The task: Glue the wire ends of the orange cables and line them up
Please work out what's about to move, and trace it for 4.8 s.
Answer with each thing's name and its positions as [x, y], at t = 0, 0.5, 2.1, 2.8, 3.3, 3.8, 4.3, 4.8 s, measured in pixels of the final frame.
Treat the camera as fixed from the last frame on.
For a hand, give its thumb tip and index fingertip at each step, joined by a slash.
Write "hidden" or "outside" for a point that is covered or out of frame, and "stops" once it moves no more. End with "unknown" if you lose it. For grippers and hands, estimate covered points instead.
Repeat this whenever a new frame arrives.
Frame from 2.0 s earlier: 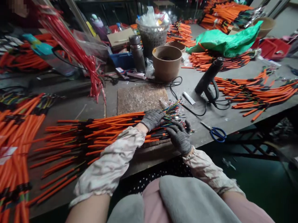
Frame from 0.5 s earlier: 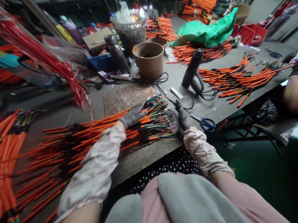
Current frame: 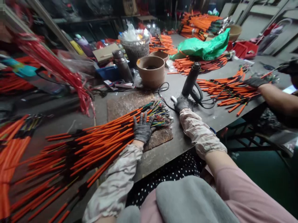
bundle of orange cables: [100, 141] [92, 147] [99, 142] [114, 134] [96, 145] stops
white glue tube: [175, 100] [147, 155] [152, 137] [165, 121] [187, 131] [146, 138] [150, 132] [146, 150]
orange cable with ring terminals: hidden hidden hidden hidden [112, 142] [104, 162] [98, 167] [102, 163]
right hand: [176, 102]/[179, 99] [149, 154]/[147, 155] [160, 126]/[159, 133] [168, 114]/[164, 117] [194, 122]/[187, 128] [134, 144]/[129, 147] [137, 137]/[136, 138] [130, 151]/[130, 153]

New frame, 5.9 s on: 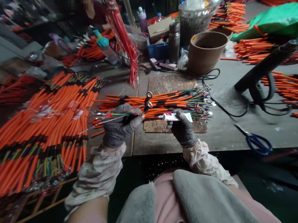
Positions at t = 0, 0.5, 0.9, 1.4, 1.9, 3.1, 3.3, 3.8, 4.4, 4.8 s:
white glue tube: [177, 117] [188, 130] [179, 134] [172, 135] [191, 128] [191, 143] [191, 145] [202, 131] [220, 132] [209, 131]
orange cable with ring terminals: [141, 116] [182, 120] hidden [153, 122] [147, 119] [148, 121] [144, 122] [148, 122] [150, 132] [144, 137]
left hand: [146, 118]/[136, 117] [163, 151]/[170, 89] [163, 133]/[160, 109] unknown
right hand: [178, 112]/[175, 112] [181, 130]/[181, 123] [167, 132]/[165, 126] [164, 132]/[162, 125] [188, 125]/[185, 123] [186, 145]/[183, 138] [192, 143]/[190, 140] [208, 127]/[203, 124] [217, 128]/[213, 124] [210, 120]/[203, 126]

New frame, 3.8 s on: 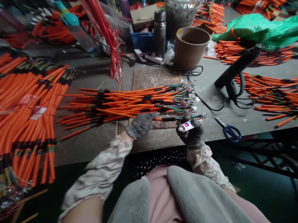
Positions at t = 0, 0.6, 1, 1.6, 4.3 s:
white glue tube: [189, 125] [204, 125] [195, 125] [177, 115] [179, 130]
orange cable with ring terminals: [130, 117] [135, 129] [127, 135] stops
orange cable with ring terminals: hidden hidden [140, 99] [136, 123] [127, 124]
left hand: [154, 120]/[154, 116] [130, 123]/[129, 122] [163, 96]/[161, 96] [165, 115]/[162, 117] [172, 170]/[179, 161]
right hand: [194, 121]/[189, 119] [201, 122]/[198, 118] [195, 114]/[189, 121] [164, 111]/[159, 110] [168, 127]/[164, 124]

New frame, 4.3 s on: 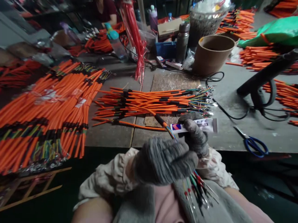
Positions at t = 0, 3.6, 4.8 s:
white glue tube: [193, 126] [216, 124] [179, 127]
orange cable with ring terminals: [150, 113] [151, 129] [151, 129]
orange cable with ring terminals: hidden [163, 105] [142, 116]
left hand: [185, 156]/[191, 152] [177, 100]/[178, 101] [157, 137]/[146, 98]
right hand: [183, 122]/[179, 119] [199, 119]/[189, 118] [170, 122]/[165, 118]

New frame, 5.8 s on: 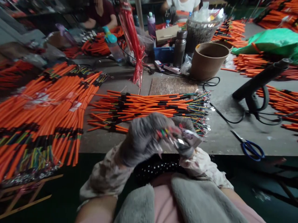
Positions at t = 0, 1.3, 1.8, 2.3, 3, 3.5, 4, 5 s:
white glue tube: [187, 136] hidden [205, 132] [203, 128] [207, 131] [209, 126] [217, 98] [196, 139]
orange cable with ring terminals: [144, 127] [149, 122] [150, 128] [150, 129] [168, 135] stops
orange cable with ring terminals: hidden hidden hidden hidden [158, 110] [152, 123] [149, 123] [156, 131]
left hand: [171, 133]/[177, 132] [139, 124]/[139, 117] [181, 127]/[185, 123] [183, 129]/[185, 128] [184, 103]/[179, 104] [188, 128]/[184, 128] [200, 122]/[195, 124] [165, 153]/[166, 105]

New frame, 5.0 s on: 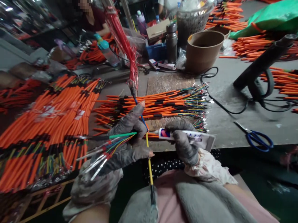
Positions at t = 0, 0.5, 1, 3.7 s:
white glue tube: [185, 136] [166, 141] [173, 141] [198, 123]
orange cable with ring terminals: [145, 132] [141, 124] [141, 125] [136, 124]
left hand: [153, 153]/[147, 105] [147, 111]/[148, 113] [162, 128]/[164, 125] [176, 115]/[178, 112]
right hand: [171, 135]/[162, 129] [152, 140]/[149, 130] [159, 133]/[158, 126] [197, 120]/[188, 120]

